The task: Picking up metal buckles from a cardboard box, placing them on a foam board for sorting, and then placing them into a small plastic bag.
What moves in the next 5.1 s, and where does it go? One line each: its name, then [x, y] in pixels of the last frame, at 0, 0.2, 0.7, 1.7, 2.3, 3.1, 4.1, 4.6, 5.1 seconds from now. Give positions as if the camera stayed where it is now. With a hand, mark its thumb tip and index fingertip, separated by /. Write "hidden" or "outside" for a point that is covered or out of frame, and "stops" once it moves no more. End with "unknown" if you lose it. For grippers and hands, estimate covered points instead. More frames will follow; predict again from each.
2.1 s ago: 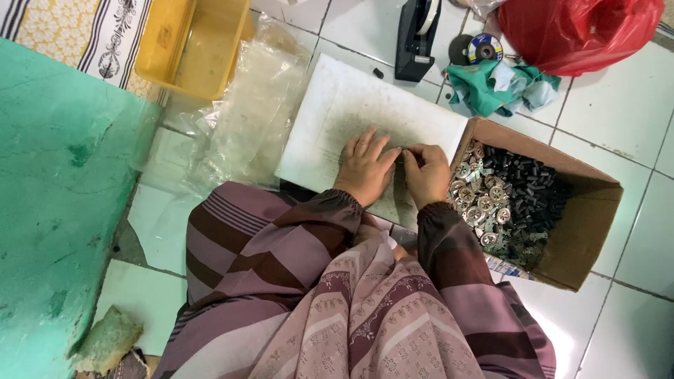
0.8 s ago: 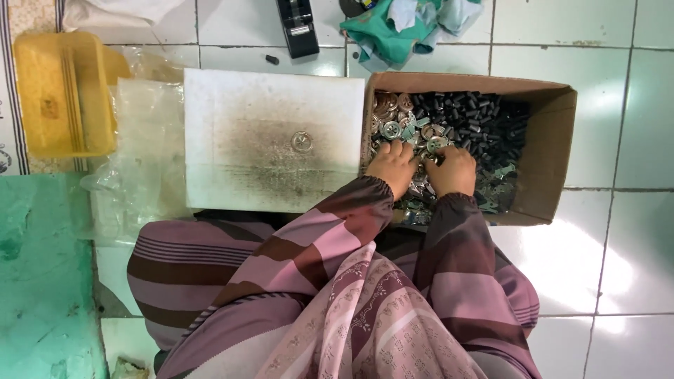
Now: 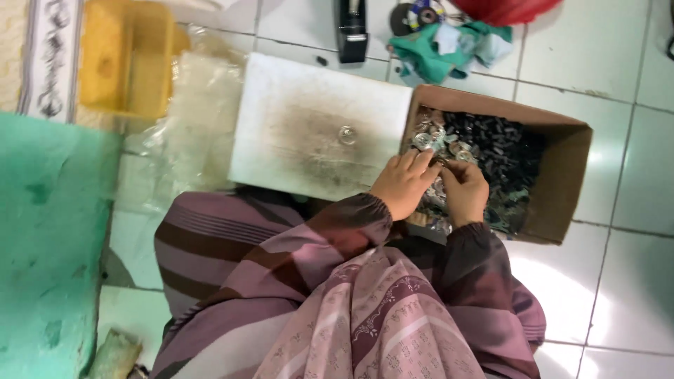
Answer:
round silver metal buckle: [440, 161] [376, 155] [343, 145] stops
round silver metal buckle: hidden hidden hidden [465, 156] [465, 165] [352, 172] [340, 163] stops
left hand: [425, 176]/[437, 164] [361, 172]/[376, 157] [326, 168]/[337, 148] [447, 169]/[458, 162] [444, 169]/[456, 159] [325, 192]/[328, 167] [417, 178]/[423, 170] [415, 155]/[417, 150] [422, 177]/[427, 168]
right hand: [446, 170]/[449, 164] [384, 162]/[387, 156] [352, 148]/[357, 140] [468, 166]/[475, 157] [465, 167]/[471, 163] [357, 176]/[361, 171] [439, 153]/[444, 149] [423, 146]/[436, 140] [445, 162]/[454, 159]

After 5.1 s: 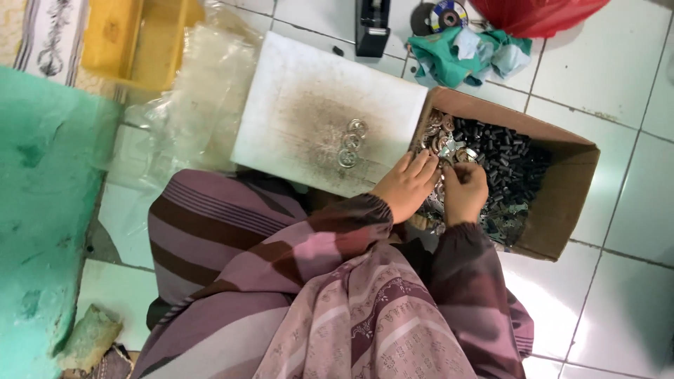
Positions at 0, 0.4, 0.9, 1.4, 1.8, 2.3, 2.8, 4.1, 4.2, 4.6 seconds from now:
round silver metal buckle: [445, 163] [353, 187] [342, 168] [345, 173] stops
round silver metal buckle: hidden hidden hidden hidden hidden hidden [447, 195] [341, 161] [343, 160] [348, 160]
left hand: [430, 180]/[436, 172] [323, 200]/[333, 187] [327, 193]/[336, 174] [379, 222]/[399, 207] [430, 206]/[437, 200] [428, 204]/[429, 196] [423, 216]/[428, 209] [314, 189]/[329, 172] [316, 190]/[335, 170] [357, 213]/[369, 196]
right hand: [451, 169]/[461, 166] [362, 189]/[371, 183] [349, 169]/[357, 161] [409, 204]/[411, 196] [450, 200]/[455, 187] [446, 198]/[457, 184] [446, 201]/[456, 191] [344, 175]/[350, 166] [346, 175]/[351, 166] [375, 193]/[373, 183]

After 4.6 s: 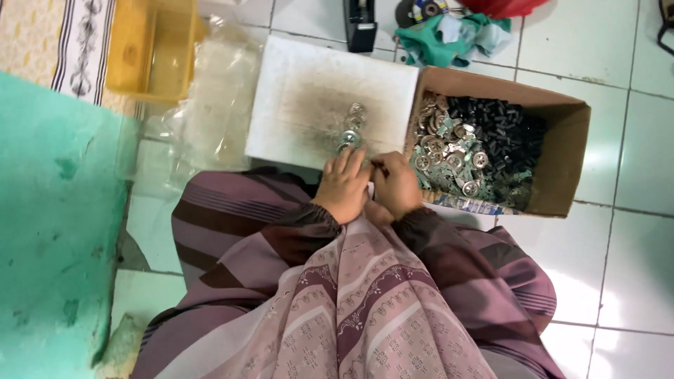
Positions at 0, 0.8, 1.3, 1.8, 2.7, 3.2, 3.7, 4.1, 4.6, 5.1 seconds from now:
round silver metal buckle: hidden hidden [456, 157] [458, 165] [467, 169] [468, 162] [462, 163] [442, 161] [367, 126] [367, 120]
left hand: [363, 185]/[372, 167] [430, 173]/[444, 164] [435, 175]/[447, 165] [434, 186]/[443, 174] [457, 167]/[457, 162] [455, 163]/[454, 152] [449, 162]/[447, 158] [435, 166]/[440, 147] [337, 130]/[349, 118] [343, 134]/[354, 121]
right hand: [377, 168]/[375, 159] [454, 166]/[457, 154] [456, 167]/[459, 160] [469, 170]/[470, 166] [477, 169]/[478, 169] [481, 164]/[479, 165] [470, 163]/[474, 165] [449, 166]/[452, 167] [376, 127]/[377, 121] [376, 118]/[377, 112]

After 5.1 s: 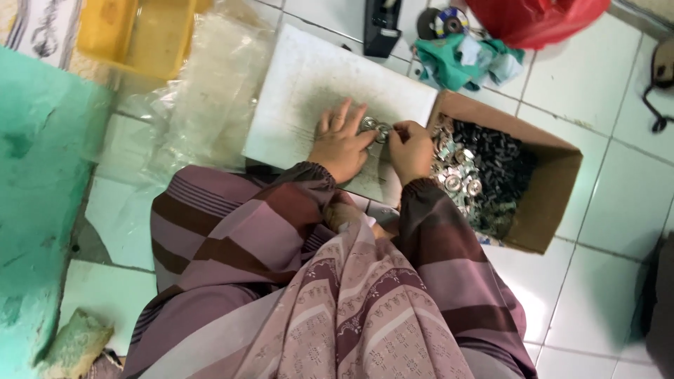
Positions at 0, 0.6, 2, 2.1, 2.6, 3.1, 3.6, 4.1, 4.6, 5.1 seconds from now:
round silver metal buckle: hidden hidden [440, 191] [424, 190] [380, 145] stops
left hand: [362, 148]/[375, 135] [449, 200]/[452, 198] [422, 213]/[437, 202] [398, 211]/[427, 195] [354, 165]/[368, 149] [362, 169]/[374, 152] [443, 207]/[453, 200] [444, 199]/[453, 192] [439, 213]/[449, 205] [451, 216]/[448, 205]
right hand: [393, 132]/[395, 126] [467, 196]/[472, 187] [444, 198]/[449, 190] [429, 197]/[433, 189] [382, 149]/[383, 143] [384, 149]/[389, 140] [467, 203]/[470, 194] [475, 188]/[481, 176] [476, 197]/[476, 196] [460, 226]/[459, 229]

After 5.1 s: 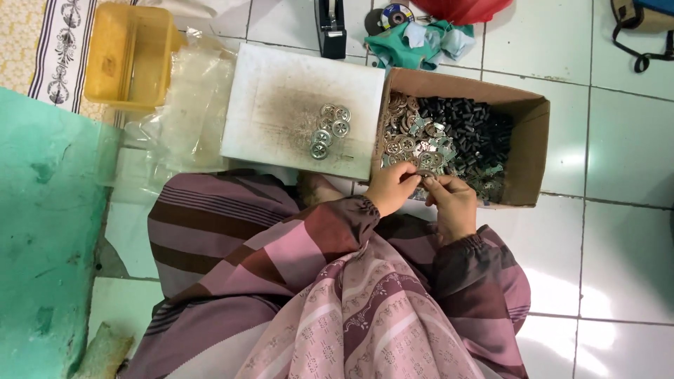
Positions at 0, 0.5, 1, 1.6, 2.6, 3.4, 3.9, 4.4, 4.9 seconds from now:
round silver metal buckle: hidden hidden hidden hidden [375, 165] [339, 137] stops
round silver metal buckle: [423, 174] [416, 174] [413, 146] hidden hidden hidden hidden hidden hidden
left hand: [418, 173]/[416, 167] [411, 176]/[407, 176] [408, 147]/[405, 147] [415, 183]/[416, 174] [344, 173]/[350, 160] [332, 158]/[335, 142] [390, 184]/[398, 166] [419, 175]/[420, 166] [419, 173]/[422, 161]
right hand: [424, 177]/[424, 182] [424, 172]/[423, 176] [481, 155]/[484, 150] [431, 161]/[436, 151] [380, 170]/[383, 164] [343, 142]/[351, 133] [415, 173]/[416, 164] [442, 161]/[446, 154] [442, 154]/[441, 155]

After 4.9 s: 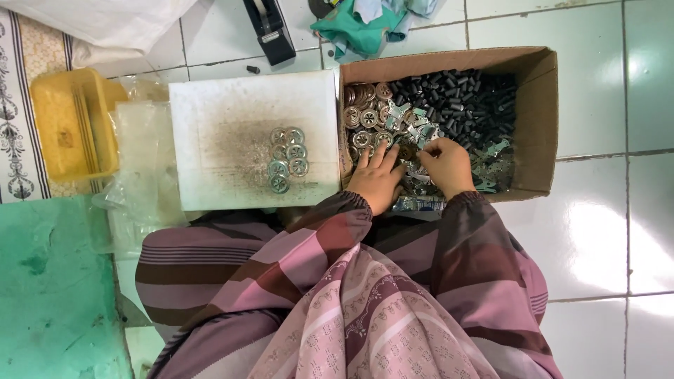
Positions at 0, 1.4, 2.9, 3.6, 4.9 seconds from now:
round silver metal buckle: [410, 152] [299, 183] stops
left hand: [400, 183]/[402, 166] [298, 210]/[293, 191] [280, 260]/[282, 243] [391, 218]/[392, 200] [393, 220]/[396, 193]
right hand: [424, 153]/[425, 153] [305, 187]/[303, 176] [305, 232]/[301, 227] [456, 175]/[453, 165] [414, 189]/[420, 183]

